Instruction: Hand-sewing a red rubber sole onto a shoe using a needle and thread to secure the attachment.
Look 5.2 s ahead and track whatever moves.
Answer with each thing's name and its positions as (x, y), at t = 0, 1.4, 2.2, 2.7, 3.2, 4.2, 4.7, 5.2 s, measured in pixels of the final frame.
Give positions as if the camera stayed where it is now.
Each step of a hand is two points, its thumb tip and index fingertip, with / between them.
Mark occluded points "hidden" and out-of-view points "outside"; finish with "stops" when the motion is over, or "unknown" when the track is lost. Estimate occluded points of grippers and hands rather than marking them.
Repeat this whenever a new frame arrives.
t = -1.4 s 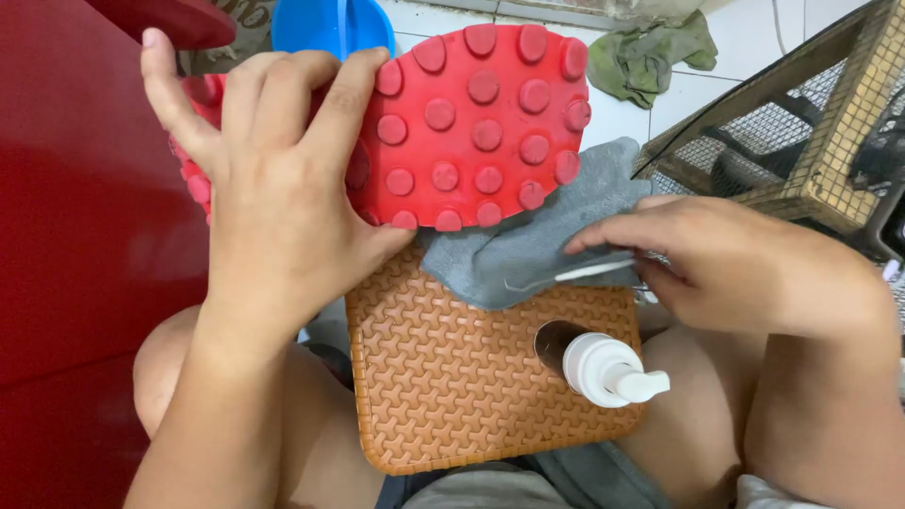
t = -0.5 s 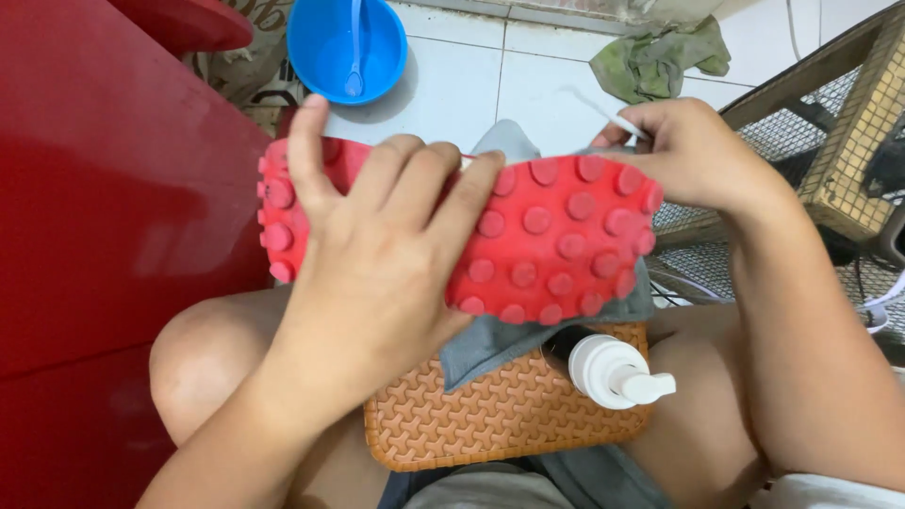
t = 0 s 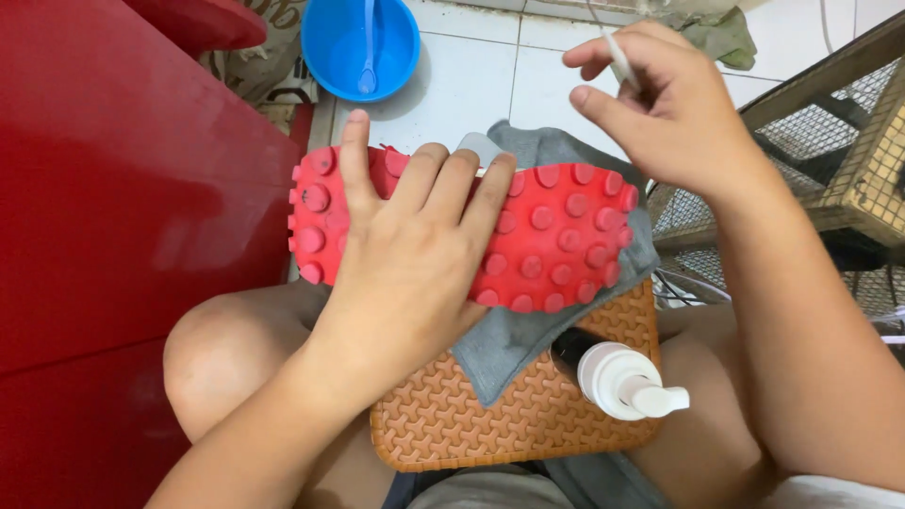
shoe with red studded sole: (464, 233) (641, 69) (507, 195) (452, 202) (442, 196) (452, 241) (462, 236) (461, 239)
gray cloth: (520, 322) (539, 250) (477, 335) stops
white-handled metal hook tool: (618, 59) (811, 98) (555, 261) (662, 177) (600, 174) (597, 159) (632, 146) (618, 168)
left hand: (492, 286)/(499, 158) (491, 284)/(411, 255) (260, 135)/(260, 147) (407, 259)/(438, 137) (385, 263)/(418, 118) (479, 221)/(419, 230) (440, 176)/(478, 160) (497, 213)/(466, 202)
right hand: (581, 91)/(572, 66) (650, 175)/(799, 71) (533, 243)/(573, 223) (598, 298)/(660, 152) (578, 179)/(572, 131) (572, 197)/(558, 152) (581, 214)/(588, 142) (612, 179)/(605, 165)

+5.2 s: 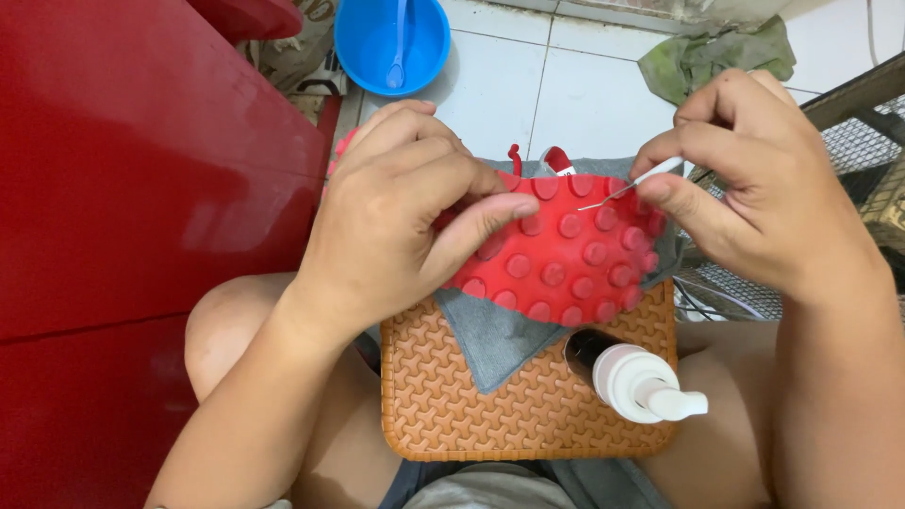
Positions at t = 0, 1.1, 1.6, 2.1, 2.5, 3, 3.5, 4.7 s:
white-handled metal hook tool: (653, 173) (663, 174) (668, 130) (647, 148) (659, 143) (656, 144) (680, 149) (824, 100)
left hand: (531, 209)/(500, 197) (502, 180)/(516, 155) (496, 178)/(513, 154) (498, 183)/(515, 155) (493, 178)/(515, 157) (493, 178)/(515, 157) (488, 172)/(514, 159) (501, 174)/(515, 157)
right hand: (647, 183)/(639, 169) (651, 175)/(643, 157) (690, 133)/(660, 117) (660, 141)/(642, 128) (654, 142)/(643, 131) (647, 146)/(638, 136) (633, 164)/(684, 139) (758, 68)/(773, 62)

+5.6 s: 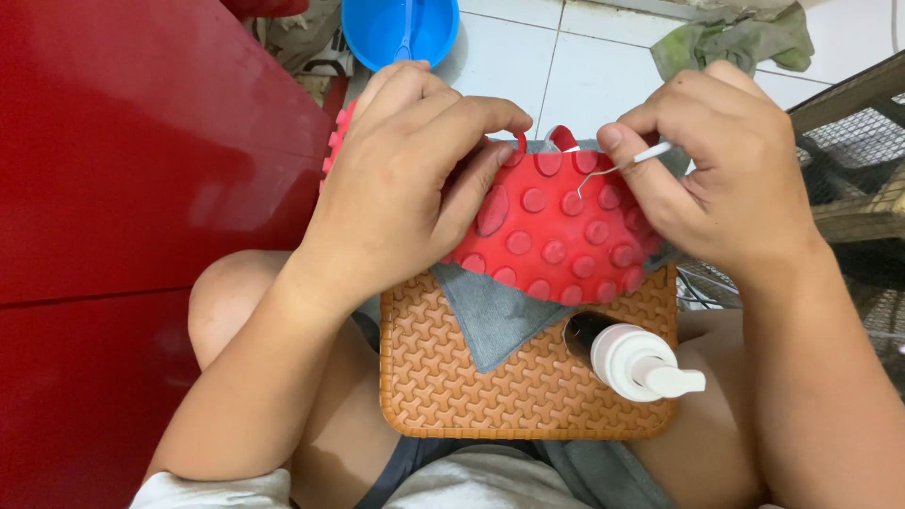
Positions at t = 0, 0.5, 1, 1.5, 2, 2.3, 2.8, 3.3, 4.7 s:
right hand: (612, 126)/(622, 146) (595, 147)/(613, 152) stops

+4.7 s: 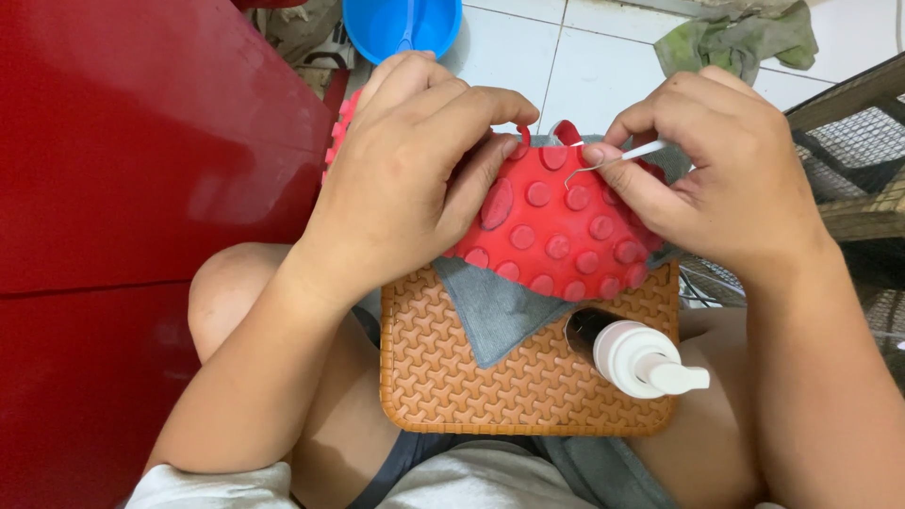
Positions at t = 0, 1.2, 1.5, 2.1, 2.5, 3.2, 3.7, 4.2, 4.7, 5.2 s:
white-handled metal hook tool: (641, 150) (730, 119) (739, 125) (735, 141) (728, 143) (717, 141) (707, 146) (709, 147) (699, 151) (690, 151)
right hand: (597, 144)/(617, 151) (682, 74)/(717, 123) (690, 69)/(686, 69) (664, 88)/(708, 129) (657, 100)/(693, 124) (664, 91)/(693, 128) (658, 97)/(689, 145) (661, 109)/(683, 91) (644, 109)/(669, 122) (642, 112)/(664, 124)

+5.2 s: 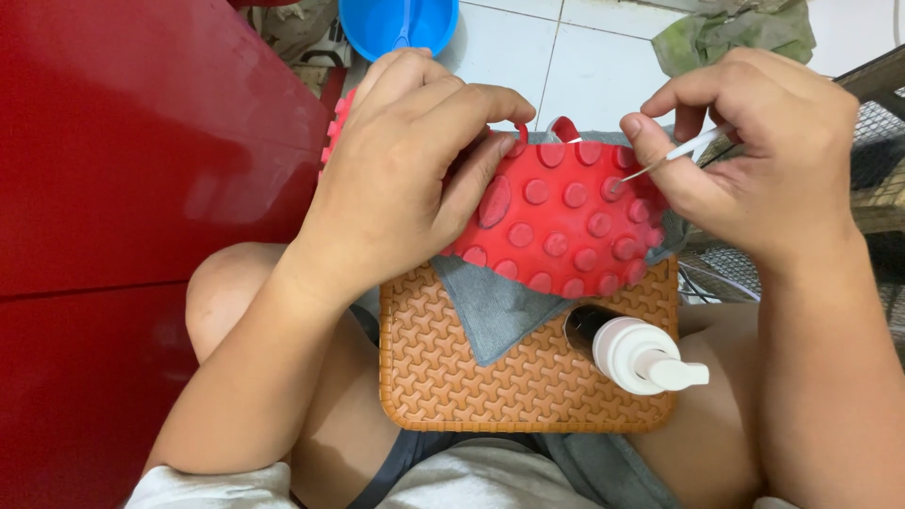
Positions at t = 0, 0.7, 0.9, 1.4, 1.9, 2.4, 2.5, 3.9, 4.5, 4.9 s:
shoe with red studded sole: (493, 201) (496, 201) (495, 202) (497, 201) (496, 201) (496, 200) (496, 200) (479, 208) (498, 159) (515, 172)
white-handled metal hook tool: (686, 147) (687, 143) (686, 143) (687, 143) (687, 132) (678, 126) (695, 107) (573, 130) (634, 129) (668, 129)
left hand: (503, 134)/(523, 120) (503, 136)/(522, 122) (503, 134)/(523, 122) (505, 133)/(525, 123) (503, 132)/(523, 122) (503, 133)/(523, 123) (505, 134)/(521, 120) (502, 234)/(527, 130) (427, 217)/(389, 9) (427, 267)/(428, 35)
right hand: (637, 108)/(659, 121) (637, 109)/(658, 117) (640, 107)/(657, 117) (640, 108)/(657, 119) (629, 107)/(656, 118) (639, 126)/(627, 116) (652, 99)/(647, 116) (590, 159)/(552, 132) (631, 202)/(597, 136) (630, 194)/(606, 149)

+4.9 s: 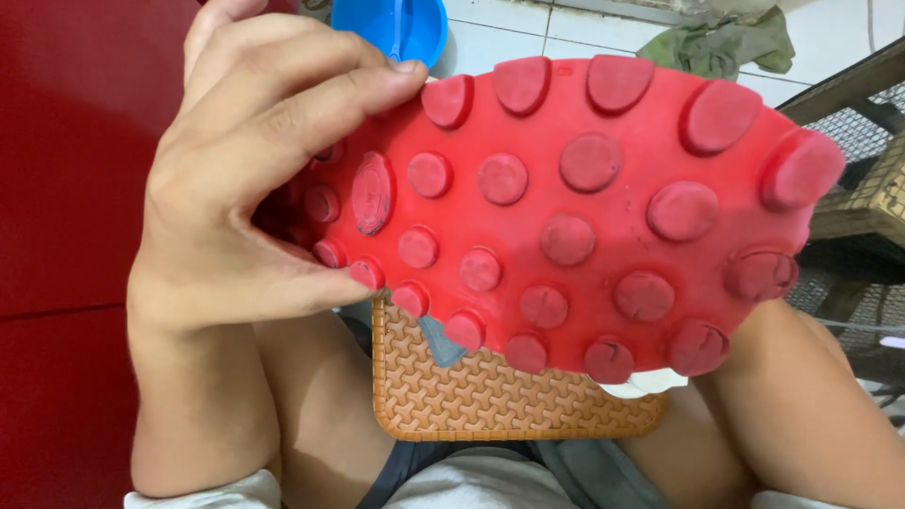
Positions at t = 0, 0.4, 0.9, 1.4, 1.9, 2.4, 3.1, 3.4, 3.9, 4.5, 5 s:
shoe with red studded sole: (488, 205) (473, 203) (474, 201) (475, 200) (473, 198) (472, 191) stops
gray cloth: (444, 345) (467, 316) (481, 305) stops
white-handled metal hook tool: (649, 146) (685, 145) (715, 78) (681, 159) (738, 148) (717, 92) (571, 177) (561, 187) (555, 193) (555, 207) (551, 211)
left hand: (405, 297)/(402, 79) (471, 245)/(487, 126) (467, 264)/(510, 145) (469, 252)/(509, 142) (465, 295)/(503, 137) (462, 196)/(477, 176) (473, 192)/(478, 177) (476, 193)/(482, 179) (473, 190)/(481, 176) (473, 192)/(481, 178) (468, 195)/(477, 180)
right hand: (615, 209)/(591, 165) (649, 203)/(653, 110) (684, 95)/(687, 74) (647, 235)/(668, 113) (662, 220)/(705, 123) (681, 92)/(675, 84) (600, 169)/(581, 166) (593, 181)/(567, 173) (598, 182)/(566, 184) (599, 199)/(567, 198) (596, 197)/(563, 205)

